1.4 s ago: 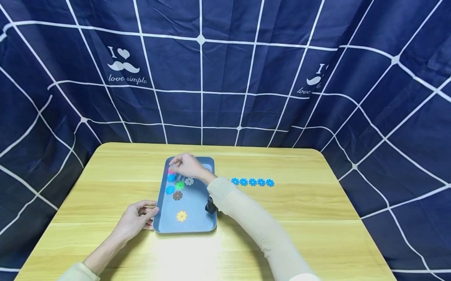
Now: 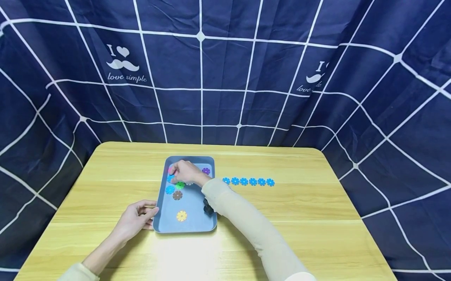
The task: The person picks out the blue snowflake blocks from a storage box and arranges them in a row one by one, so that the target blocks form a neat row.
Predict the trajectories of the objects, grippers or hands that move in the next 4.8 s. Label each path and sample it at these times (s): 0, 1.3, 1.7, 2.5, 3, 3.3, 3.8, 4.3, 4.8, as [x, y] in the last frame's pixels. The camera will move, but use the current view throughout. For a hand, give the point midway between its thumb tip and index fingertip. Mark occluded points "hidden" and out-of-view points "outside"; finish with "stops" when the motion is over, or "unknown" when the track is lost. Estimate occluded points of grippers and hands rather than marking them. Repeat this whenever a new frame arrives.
blue snowflake block: [171, 179] [172, 179] [172, 175] [179, 172] [191, 176] [203, 177] [224, 176] [246, 176] [263, 176]
right hand: [176, 180] [177, 177] [177, 173] [185, 170] [199, 174] [210, 175] [233, 175] [255, 175] [273, 175]

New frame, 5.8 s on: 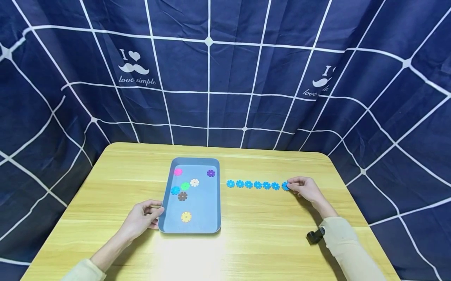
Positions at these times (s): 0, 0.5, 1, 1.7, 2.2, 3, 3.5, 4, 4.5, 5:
right hand: [294, 184] [295, 185] [294, 186] [277, 178] [251, 173] [209, 173] [192, 172] [183, 178] [180, 185] [179, 190]

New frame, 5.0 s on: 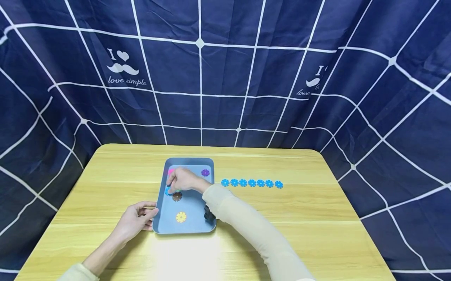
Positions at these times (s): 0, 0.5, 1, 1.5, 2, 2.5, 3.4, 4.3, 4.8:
blue snowflake block: [169, 190] [168, 190] [168, 189] [170, 187] [173, 185] [182, 182] [209, 180] [245, 179] [268, 181]
right hand: [173, 190] [174, 191] [175, 190] [174, 186] [178, 184] [189, 181] [217, 178] [255, 178] [277, 180]

